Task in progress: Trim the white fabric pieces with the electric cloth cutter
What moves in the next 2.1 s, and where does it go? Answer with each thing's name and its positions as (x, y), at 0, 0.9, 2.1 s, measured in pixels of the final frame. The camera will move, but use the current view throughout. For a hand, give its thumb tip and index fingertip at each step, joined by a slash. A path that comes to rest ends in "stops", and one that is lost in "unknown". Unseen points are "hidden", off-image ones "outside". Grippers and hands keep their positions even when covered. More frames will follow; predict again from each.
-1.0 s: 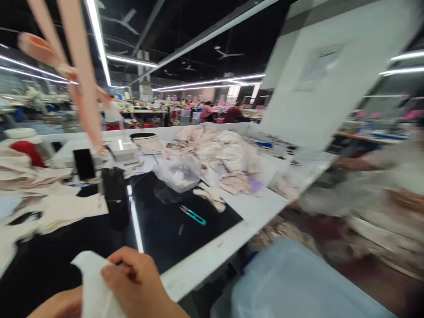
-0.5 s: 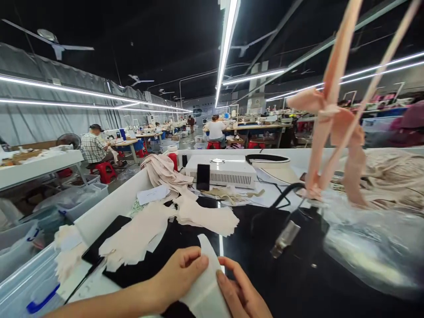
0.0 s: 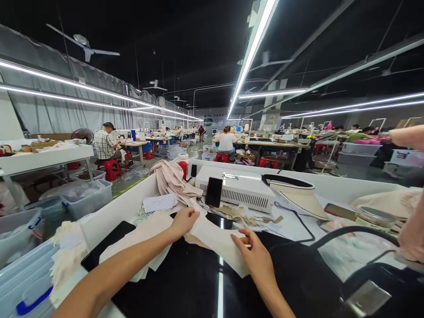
white fabric piece: (217, 238) (213, 238) (207, 240)
left hand: (204, 213)/(198, 213) (199, 220)/(194, 217) (196, 230)/(200, 226)

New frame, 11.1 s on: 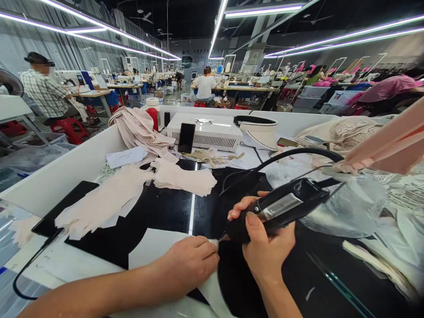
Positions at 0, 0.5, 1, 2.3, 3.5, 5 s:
white fabric piece: (174, 254) (173, 254) (174, 254) (174, 254) (171, 253) (171, 233)
black electric cloth cutter: (278, 209) (279, 209) (282, 208) (284, 211) (271, 210) (328, 254)
left hand: (208, 259)/(207, 269) (211, 261)/(211, 262) (213, 261)/(216, 258) (214, 261)/(217, 257) (211, 259)/(215, 256) (219, 280)/(213, 274)
right hand: (239, 204)/(254, 197) (239, 203)/(255, 196) (241, 203)/(257, 196) (242, 203)/(258, 198) (233, 204)/(250, 197) (266, 239)/(280, 225)

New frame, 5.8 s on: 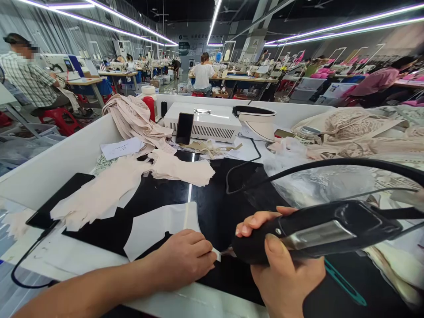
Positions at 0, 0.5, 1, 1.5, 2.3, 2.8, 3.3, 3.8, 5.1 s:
white fabric piece: (169, 222) (169, 221) (168, 226) (172, 228) (172, 229) (172, 229) (171, 228) (171, 228) (185, 237)
black electric cloth cutter: (315, 234) (317, 241) (327, 255) (310, 251) (287, 221) (299, 232) (303, 231) (292, 232) (293, 206)
left hand: (215, 260)/(209, 259) (213, 260)/(209, 258) (204, 255)/(202, 254) (206, 255)/(205, 253) (209, 254)/(207, 252) (207, 255)/(206, 253) (205, 256)/(208, 252) (206, 256)/(206, 251) (188, 246)/(185, 253)
right hand: (262, 222)/(274, 213) (263, 228)/(274, 216) (266, 238)/(278, 224) (267, 236)/(280, 220) (242, 210)/(262, 201) (257, 217)/(275, 207) (257, 219)/(275, 209) (241, 220)/(259, 209) (255, 197)/(269, 191)

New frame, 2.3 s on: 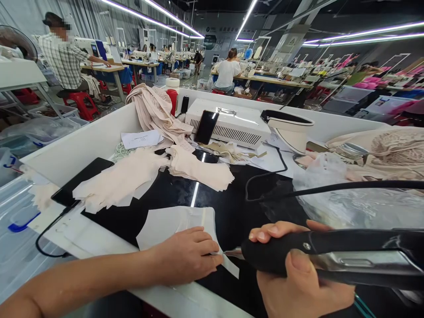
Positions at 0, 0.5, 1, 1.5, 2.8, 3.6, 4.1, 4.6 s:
white fabric piece: (182, 228) (181, 228) (180, 227) (180, 227) (194, 239) (182, 245) stops
black electric cloth cutter: (341, 256) (357, 272) (363, 273) (350, 272) (343, 237) (290, 219) (294, 220) (300, 231)
left hand: (219, 262)/(216, 260) (217, 263)/(215, 261) (214, 263)/(216, 259) (214, 263)/(214, 258) (196, 249)/(193, 255) (205, 252)/(215, 233) (204, 246)/(213, 234) (206, 251)/(217, 233)
right hand: (279, 231)/(301, 223) (299, 242)/(319, 234) (297, 244)/(318, 236) (279, 242)/(298, 232) (295, 218)/(308, 212) (256, 207)/(267, 205) (257, 208)/(263, 205) (260, 215)/(271, 211)

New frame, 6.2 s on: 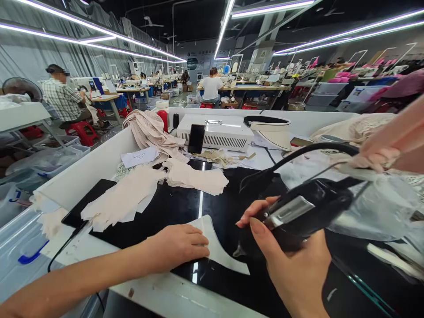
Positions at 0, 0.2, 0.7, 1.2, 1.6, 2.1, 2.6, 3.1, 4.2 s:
white fabric piece: (195, 242) (197, 245) (197, 250) (196, 253) (195, 253) stops
black electric cloth cutter: (291, 216) (302, 223) (318, 253) (308, 242) (274, 192) (265, 192) (274, 197) (274, 201) (279, 210)
left hand: (195, 249)/(204, 257) (196, 240)/(206, 242) (206, 228)/(209, 232) (205, 230)/(209, 234) (205, 234)/(209, 234) (205, 232)/(209, 233) (203, 237)/(209, 236) (202, 238)/(210, 237) (207, 248)/(209, 245)
right hand: (242, 212)/(263, 203) (248, 215)/(264, 207) (271, 240)/(279, 229) (279, 229)/(286, 217) (239, 183)/(253, 182) (232, 186)/(245, 184) (236, 190)/(251, 188) (234, 194)/(250, 193) (240, 199)/(259, 197)

